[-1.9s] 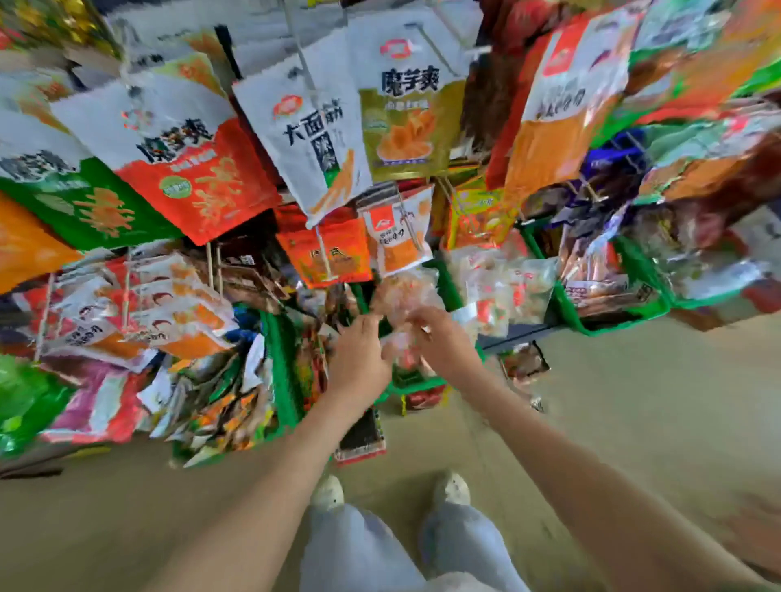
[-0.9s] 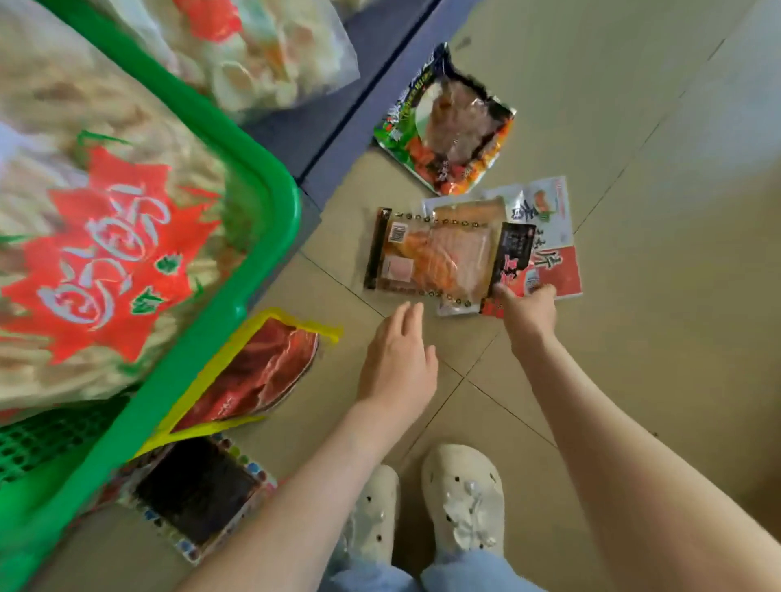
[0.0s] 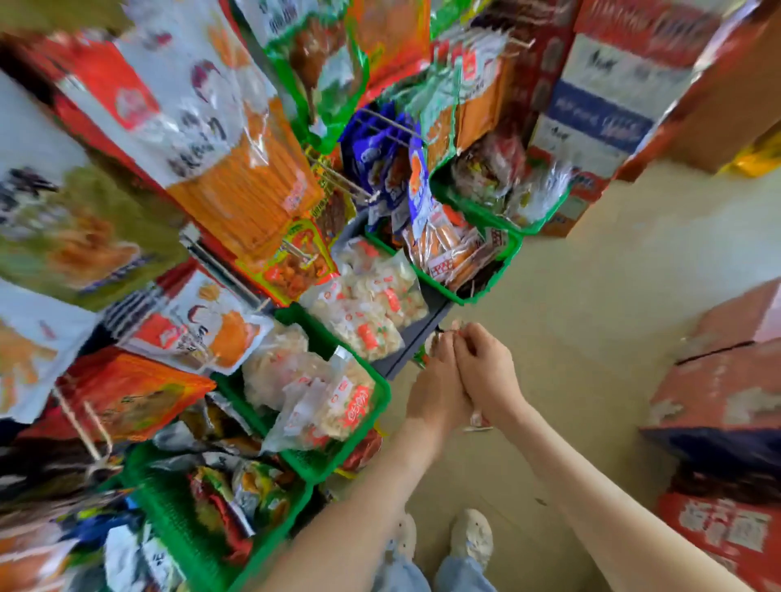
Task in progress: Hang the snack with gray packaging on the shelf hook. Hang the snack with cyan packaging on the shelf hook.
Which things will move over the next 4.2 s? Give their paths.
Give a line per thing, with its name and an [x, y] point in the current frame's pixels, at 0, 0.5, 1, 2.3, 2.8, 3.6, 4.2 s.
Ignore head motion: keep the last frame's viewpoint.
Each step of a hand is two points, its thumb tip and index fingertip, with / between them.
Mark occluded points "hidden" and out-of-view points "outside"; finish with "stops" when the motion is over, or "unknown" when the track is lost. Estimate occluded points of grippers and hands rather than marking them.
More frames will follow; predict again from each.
clear black-topped packet of orange snacks: [407, 391] [343, 357] [164, 280] [188, 306] [151, 270] [171, 259] [237, 109]
white and orange spicy strip packet: [201, 140] [201, 140] [195, 125] [304, 164] [263, 159] [341, 170] [439, 114]
red beef ball packet: [85, 128] [85, 128] [85, 128] [85, 128] [140, 116] [283, 212] [354, 112]
left hand: [469, 371]/[456, 336] [302, 272]/[308, 239] [63, 195]/[93, 195] [88, 222]/[110, 225] [45, 196]/[80, 211] [65, 163]/[101, 180] [167, 21]/[189, 69]
right hand: [455, 335]/[460, 353] [314, 265]/[305, 227] [182, 68]/[166, 43] [254, 57]/[255, 62] [206, 49]/outside [298, 63]/[296, 78] outside

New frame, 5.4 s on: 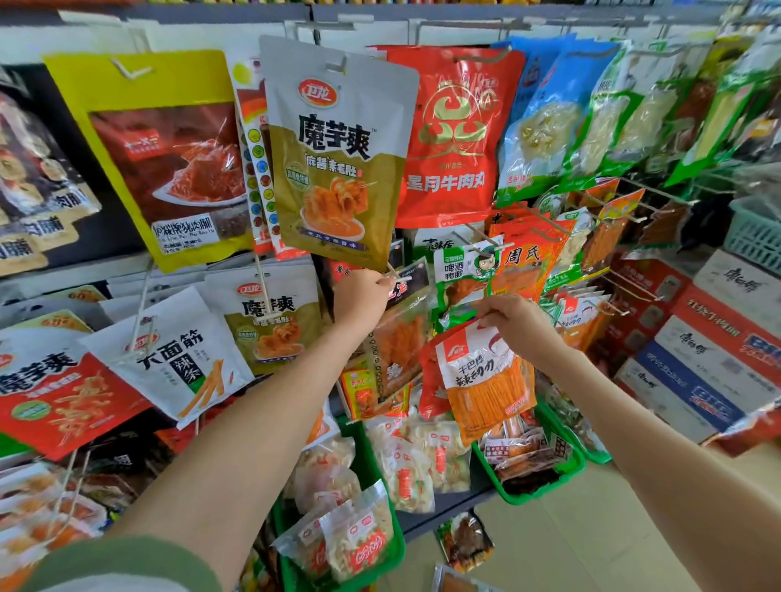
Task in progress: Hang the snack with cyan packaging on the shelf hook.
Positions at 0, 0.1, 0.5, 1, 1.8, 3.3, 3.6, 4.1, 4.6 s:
clear black-topped packet of orange snacks: [400, 332] [401, 331] [393, 324] [386, 313] [391, 318] stops
white and orange spicy strip packet: [484, 376] [483, 381] [465, 371] [454, 361] [700, 447] [654, 363] [638, 360] [635, 350] [605, 326]
red beef ball packet: [434, 381] [431, 383] [416, 369] [405, 353] hidden [638, 343] [623, 355] [598, 374] [613, 375]
left hand: [388, 276]/[381, 303] [389, 272]/[374, 299] [388, 271]/[372, 293] [370, 267]/[358, 271] [640, 387]/[637, 364] [637, 346]/[629, 354] [620, 358]/[616, 360] [595, 375]/[595, 375] [603, 376]/[605, 372]
right hand: [494, 312]/[483, 316] [491, 315]/[483, 323] [470, 313]/[461, 321] [467, 303]/[461, 311] [688, 387]/[684, 390] [642, 342]/[644, 337] [634, 343]/[631, 327] [637, 341]/[637, 343] [615, 316]/[611, 315]

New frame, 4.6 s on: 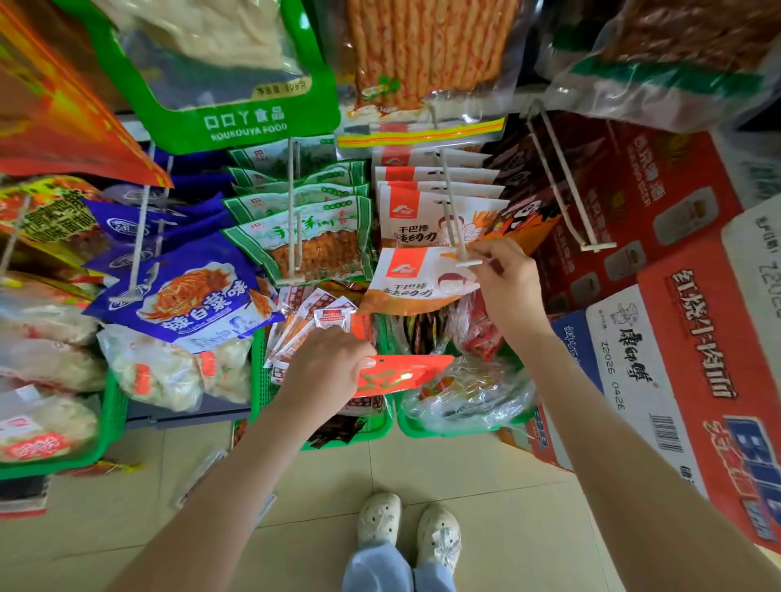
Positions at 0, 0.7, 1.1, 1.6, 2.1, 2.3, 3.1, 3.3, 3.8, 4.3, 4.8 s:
white and orange spicy strip packet: [421, 278] [428, 263] [437, 250] [437, 250] [437, 250] [437, 250] hidden hidden hidden hidden hidden
red beef ball packet: [400, 372] [409, 350] [414, 334] [384, 375] [50, 326] outside hidden hidden hidden hidden hidden
left hand: [365, 372]/[364, 371] [375, 345]/[378, 344] [381, 325]/[384, 326] [367, 337]/[366, 331] unknown
right hand: [469, 260]/[462, 255] [466, 223]/[461, 226] [506, 257]/[523, 214] [401, 342]/[396, 349] unknown

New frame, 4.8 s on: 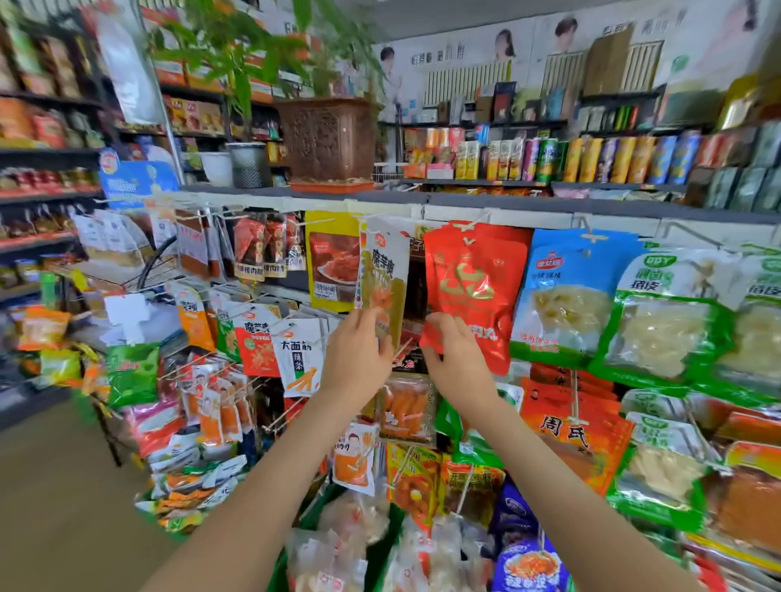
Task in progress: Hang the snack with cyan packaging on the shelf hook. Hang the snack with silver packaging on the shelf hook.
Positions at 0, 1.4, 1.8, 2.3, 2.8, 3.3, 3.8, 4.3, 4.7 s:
gray and olive konjac snack packet: [384, 278] [367, 305] [328, 387] [280, 479] [215, 437] [254, 418] [326, 395] [333, 401] [343, 391]
left hand: [387, 332]/[379, 304] [321, 260]/[320, 231] [302, 315]/[300, 322] [250, 409]/[254, 410] [182, 389]/[186, 397] [227, 362]/[239, 363] [306, 344]/[307, 351] [315, 343]/[317, 349] [324, 339]/[328, 345]
right hand: [428, 342]/[426, 314] [370, 224]/[364, 230] [346, 305]/[340, 311] [274, 405]/[282, 410] [202, 389]/[202, 394] [240, 362]/[254, 378] [319, 349]/[310, 352] [334, 355]/[336, 355] [340, 349]/[332, 350]

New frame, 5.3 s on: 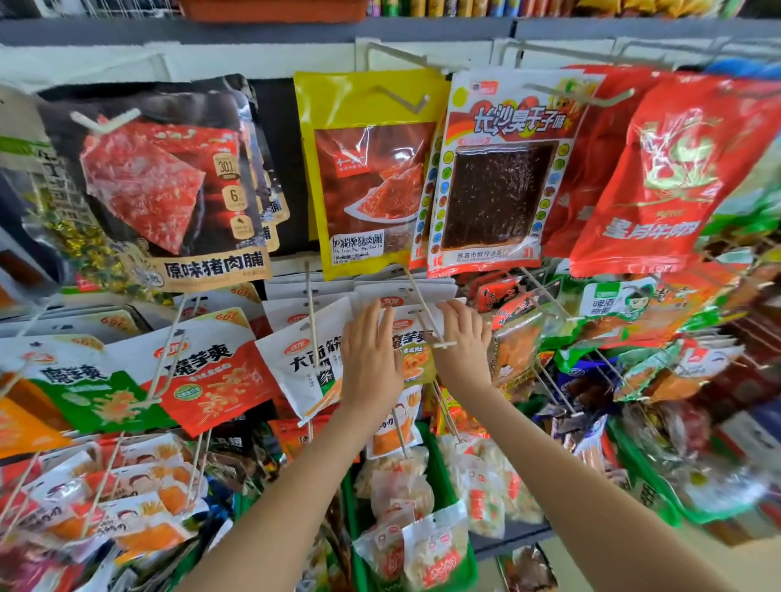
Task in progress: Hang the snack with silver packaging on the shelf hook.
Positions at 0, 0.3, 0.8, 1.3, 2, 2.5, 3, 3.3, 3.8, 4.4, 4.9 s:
gray and olive konjac snack packet: [412, 344] [398, 351] [398, 351] [398, 351] [398, 351] [398, 351] [398, 351] [398, 351] hidden hidden hidden
green and white duck leg packet with cartoon girl: [608, 315] [608, 315] [608, 315] [608, 315] [609, 308] [650, 349] [764, 374] outside outside outside outside
left hand: [393, 349]/[388, 308] [438, 424]/[436, 385] [588, 474]/[590, 443] [648, 348]/[629, 310] [620, 328]/[608, 276] [644, 327]/[629, 284] outside outside outside outside outside
right hand: [435, 342]/[442, 309] [468, 408]/[470, 385] [666, 521]/[663, 500] [731, 389]/[741, 351] [645, 298]/[634, 286] [678, 322]/[681, 328] outside outside outside outside outside

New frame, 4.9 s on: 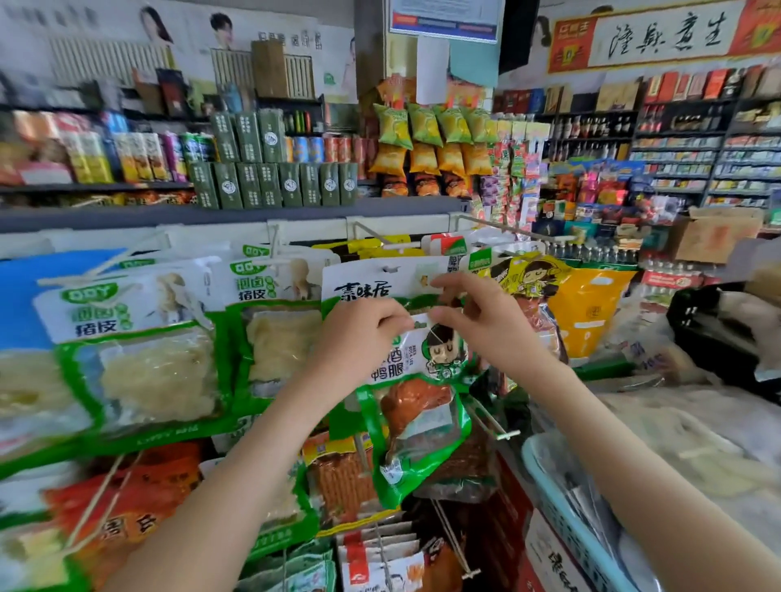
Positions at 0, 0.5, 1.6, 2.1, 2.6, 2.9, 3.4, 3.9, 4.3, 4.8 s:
green and white duck leg packet with cartoon girl: [412, 409] [350, 421] [385, 440] [410, 426] [416, 403] [420, 417] [420, 405] [432, 405] [431, 405] [433, 418]
green and white packet of yellow bamboo shoots: [384, 299] [379, 323] [471, 380] [543, 397] [533, 398] [503, 436] [545, 399] [507, 370] [546, 381] [524, 442]
yellow duck leg packet with cartoon girl: [531, 305] [531, 305] [531, 305] [531, 305] [531, 305] [531, 305] [531, 305] [522, 306] [539, 313] [543, 376]
left hand: [411, 313]/[414, 321] [342, 318]/[348, 325] [390, 328]/[392, 343] [410, 321]/[412, 334] [416, 304]/[416, 317] [427, 321]/[431, 331] [418, 312]/[421, 324] [427, 308]/[427, 320] [422, 307]/[423, 315] [423, 318]/[422, 330]
right hand: [431, 307]/[428, 284] [390, 275]/[385, 254] [491, 299]/[482, 301] [575, 312]/[567, 305] [554, 320]/[549, 321] [498, 346]/[482, 331] [551, 278]/[567, 245] [546, 259]/[536, 262] [565, 263]/[560, 270] [566, 351]/[571, 338]

